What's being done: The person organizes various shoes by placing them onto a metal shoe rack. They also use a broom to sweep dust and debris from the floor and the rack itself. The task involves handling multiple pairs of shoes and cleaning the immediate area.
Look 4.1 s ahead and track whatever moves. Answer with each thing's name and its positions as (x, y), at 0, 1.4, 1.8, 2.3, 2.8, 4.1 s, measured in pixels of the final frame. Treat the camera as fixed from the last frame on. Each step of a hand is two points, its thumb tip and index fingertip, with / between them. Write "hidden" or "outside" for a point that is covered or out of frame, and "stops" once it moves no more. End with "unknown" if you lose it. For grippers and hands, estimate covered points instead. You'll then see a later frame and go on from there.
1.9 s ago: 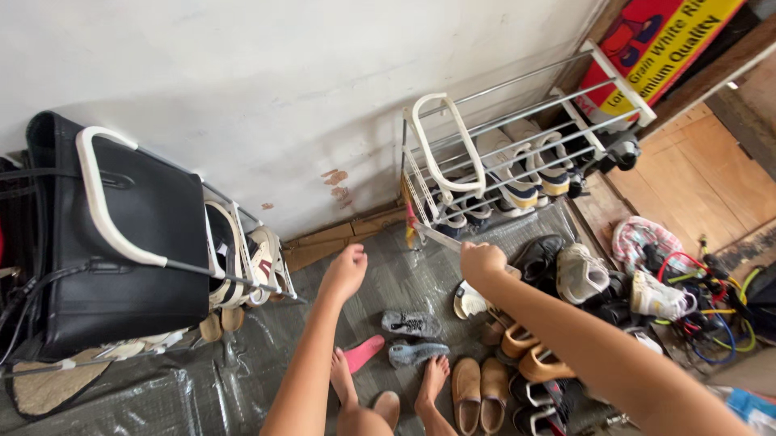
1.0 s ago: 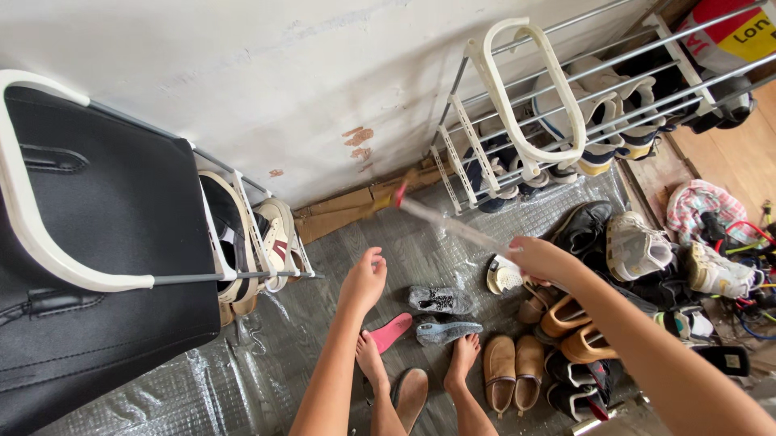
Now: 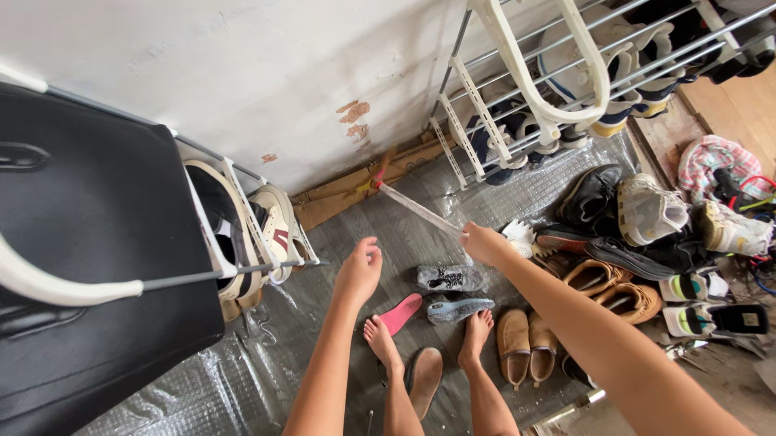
short broom with white and pink handle: (412, 206) (514, 210) (566, 210) (566, 191) (639, 219) (570, 244)
left hand: (378, 252)/(373, 240) (482, 243)/(476, 232) (514, 237)/(506, 226) (550, 238)/(541, 229) (576, 237)/(566, 226) (595, 264)/(593, 231)
right hand: (465, 238)/(468, 233) (605, 228)/(601, 230) (685, 236)/(669, 229) (646, 217)/(642, 218) (722, 254)/(717, 262) (653, 274)/(635, 255)

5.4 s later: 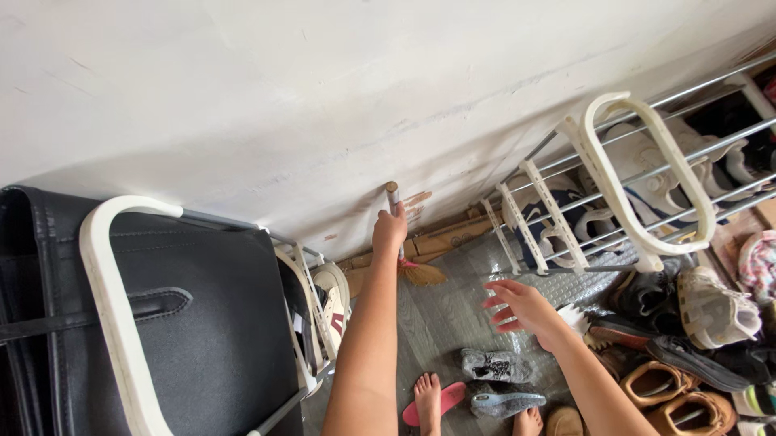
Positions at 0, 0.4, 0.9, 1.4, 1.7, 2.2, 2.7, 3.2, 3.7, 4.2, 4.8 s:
white lace-up sneaker: (715, 308) (715, 308) (715, 308) (715, 308) (715, 308) (715, 308) (738, 339) outside (755, 336) (748, 286) (642, 309)
white lace-up sneaker: outside outside outside outside outside outside outside outside outside outside (728, 312)
left hand: (402, 203)/(388, 216) (439, 251)/(441, 258) (598, 371)/(594, 375) (765, 402)/(754, 407) outside/(775, 404) outside (737, 375)/(735, 367) (772, 393)/outside (770, 416)/(775, 411) outside (666, 372)/(667, 365)
right hand: (497, 289)/(485, 287) (527, 289)/(512, 289) (655, 407)/(643, 387) outside outside outside outside outside outside outside (729, 374)/(731, 362)

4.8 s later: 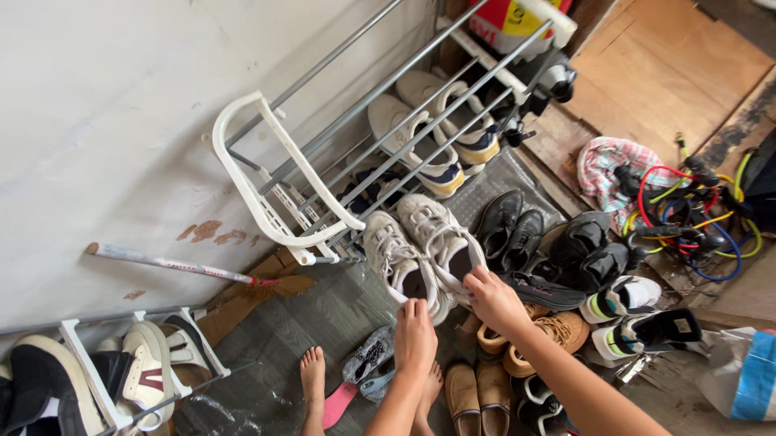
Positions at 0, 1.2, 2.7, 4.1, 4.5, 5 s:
white lace-up sneaker: (400, 263) (339, 199) stops
white lace-up sneaker: (441, 245) (368, 168) (362, 164) (362, 164) (374, 166) (370, 174)
left hand: (426, 316)/(425, 309) (374, 241)/(369, 228) (342, 249)/(343, 252) (342, 276)/(333, 266) (342, 259)/(341, 255) (355, 282)/(339, 272)
right hand: (472, 298)/(468, 286) (403, 212)/(400, 199) (393, 214)/(401, 199) (396, 234)/(411, 223) (394, 212)/(409, 199) (416, 253)/(420, 243)

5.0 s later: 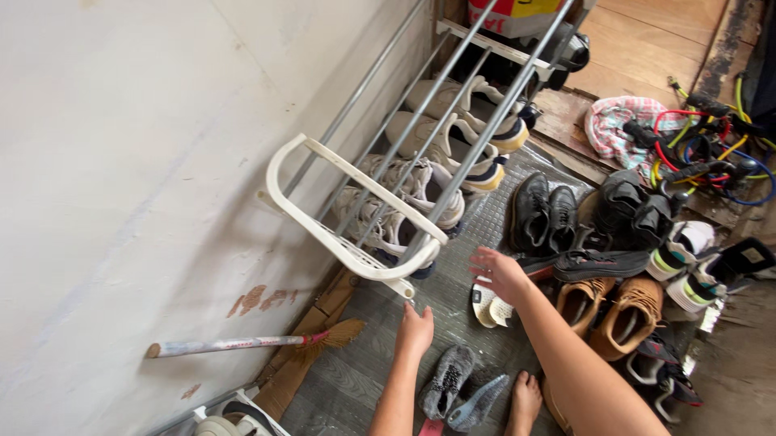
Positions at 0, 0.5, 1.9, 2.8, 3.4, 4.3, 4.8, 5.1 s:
short broom with white and pink handle: (257, 343) (257, 343) (522, 333) (566, 298) (538, 300) (506, 335) (544, 328) (538, 349)
left hand: (427, 305)/(405, 299) (372, 317)/(372, 311) (481, 391)/(465, 375) (518, 380)/(500, 362) (511, 371)/(493, 354) (494, 375)/(477, 360) stops
right hand: (481, 256)/(478, 246) (428, 324)/(418, 334) (672, 353)/(616, 334) (707, 340)/(679, 317) (659, 358)/(639, 331) (646, 392)/(618, 362) (684, 375)/(645, 344) (698, 390)/(657, 360)

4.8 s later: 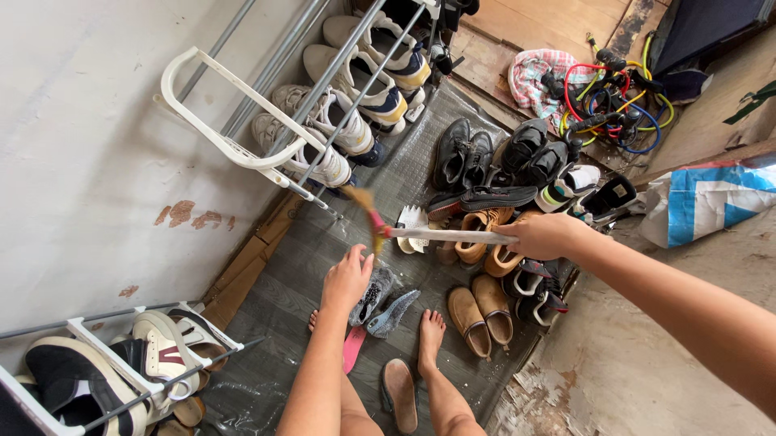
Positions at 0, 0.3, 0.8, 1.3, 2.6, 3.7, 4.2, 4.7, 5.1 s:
short broom with white and pink handle: (436, 234) (429, 251) (429, 248) (402, 238) (349, 304) (333, 264) (347, 269) (355, 259) (349, 255)
left hand: (370, 259)/(361, 248) (371, 259)/(363, 251) (372, 260)/(363, 251) (371, 260)/(361, 251) (243, 278)/(246, 260) (225, 248)/(229, 232) (244, 228)/(249, 215) (240, 219)/(244, 207) (239, 223)/(244, 210)
right hand: (511, 248)/(492, 230) (520, 259)/(499, 242) (515, 273)/(503, 254) (469, 294)/(465, 276) (348, 330)/(341, 344) (340, 288)/(323, 292) (358, 281)/(337, 284) (365, 267)/(348, 274) (355, 265)/(340, 273)

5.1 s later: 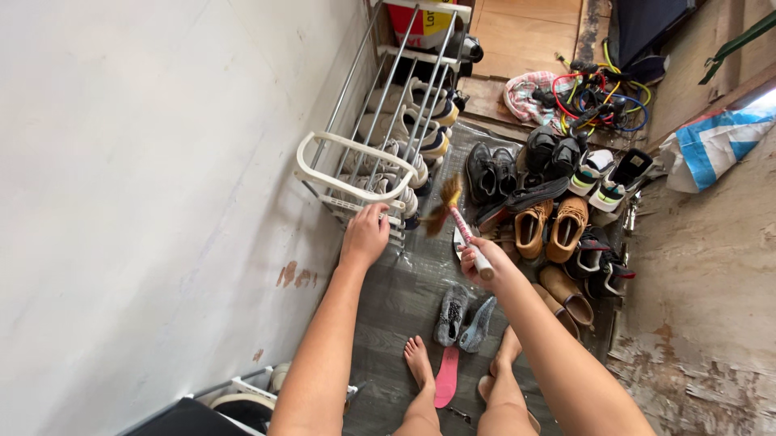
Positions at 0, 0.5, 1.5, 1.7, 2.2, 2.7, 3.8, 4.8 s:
short broom with white and pink handle: (463, 228) (476, 239) (467, 223) (481, 211) (483, 205) (491, 188) (483, 210) (462, 246)
left hand: (385, 217)/(384, 207) (387, 219)/(386, 209) (397, 218)/(393, 203) (398, 221)/(394, 203) (402, 220)/(399, 204) (420, 196)/(419, 182) (415, 199)/(415, 193) (420, 202)/(420, 195)
right hand: (469, 235)/(461, 244) (483, 253)/(471, 259) (479, 252)/(462, 261) (496, 244)/(477, 247) (496, 250)/(480, 252) (495, 208)/(484, 217) (502, 247)/(485, 249) (468, 274)/(452, 277)

